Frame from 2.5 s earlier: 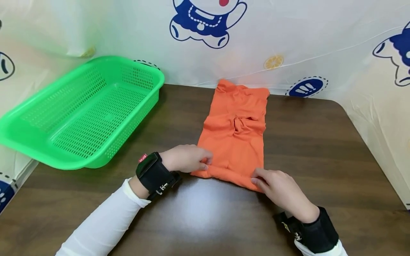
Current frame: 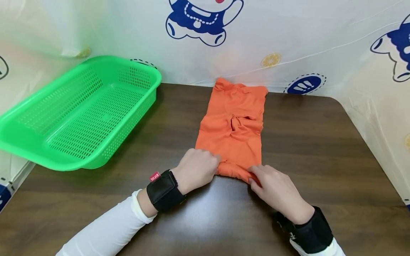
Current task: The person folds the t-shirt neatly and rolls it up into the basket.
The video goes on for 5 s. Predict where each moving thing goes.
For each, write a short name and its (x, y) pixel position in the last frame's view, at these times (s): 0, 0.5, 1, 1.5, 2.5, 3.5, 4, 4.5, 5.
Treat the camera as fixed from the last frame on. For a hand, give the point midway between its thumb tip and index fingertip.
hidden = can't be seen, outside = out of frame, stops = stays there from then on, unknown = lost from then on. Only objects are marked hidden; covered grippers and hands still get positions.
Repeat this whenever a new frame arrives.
left hand: (205, 166) (208, 169) (205, 170) (207, 169) (211, 174) (208, 168) (203, 164) (193, 165) (196, 169)
right hand: (244, 177) (244, 178) (246, 182) (249, 183) (239, 185) (245, 181) (246, 175) (244, 177) (245, 182)

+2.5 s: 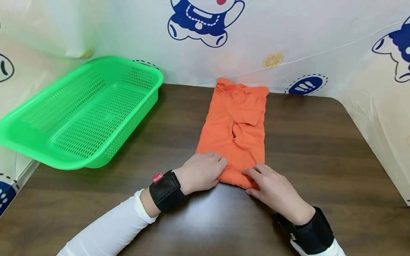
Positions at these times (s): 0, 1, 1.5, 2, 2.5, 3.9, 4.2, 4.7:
left hand: (212, 174) (209, 167) (204, 163) (194, 164) (197, 169) (203, 165) (203, 165) (201, 162)
right hand: (240, 185) (245, 181) (247, 175) (245, 177) (245, 182) (240, 181) (241, 178) (243, 173)

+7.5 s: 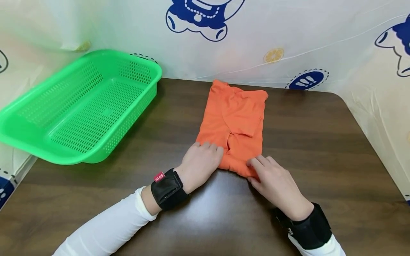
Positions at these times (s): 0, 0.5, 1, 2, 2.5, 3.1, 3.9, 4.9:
orange t-shirt: (233, 130) (233, 129) (232, 134) (230, 138) (229, 138) (229, 136) (230, 136) (229, 141)
left hand: (207, 157) (203, 158) (203, 164) (209, 159) (208, 169) (206, 162) (205, 163) (203, 165)
right hand: (244, 174) (247, 169) (245, 172) (246, 176) (245, 178) (236, 174) (246, 174) (254, 179)

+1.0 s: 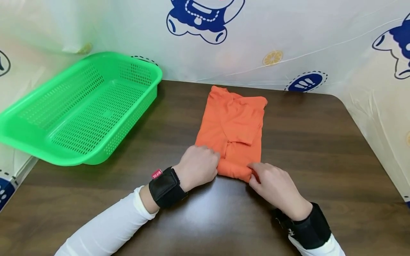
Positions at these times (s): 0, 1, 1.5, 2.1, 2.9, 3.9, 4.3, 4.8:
orange t-shirt: (232, 135) (229, 139) (229, 139) (229, 137) (230, 137) (229, 142) stops
left hand: (203, 165) (209, 160) (208, 170) (206, 163) (205, 165) (203, 166) (199, 165) (204, 159)
right hand: (245, 173) (245, 177) (244, 179) (236, 175) (246, 175) (254, 180) (249, 176) (245, 174)

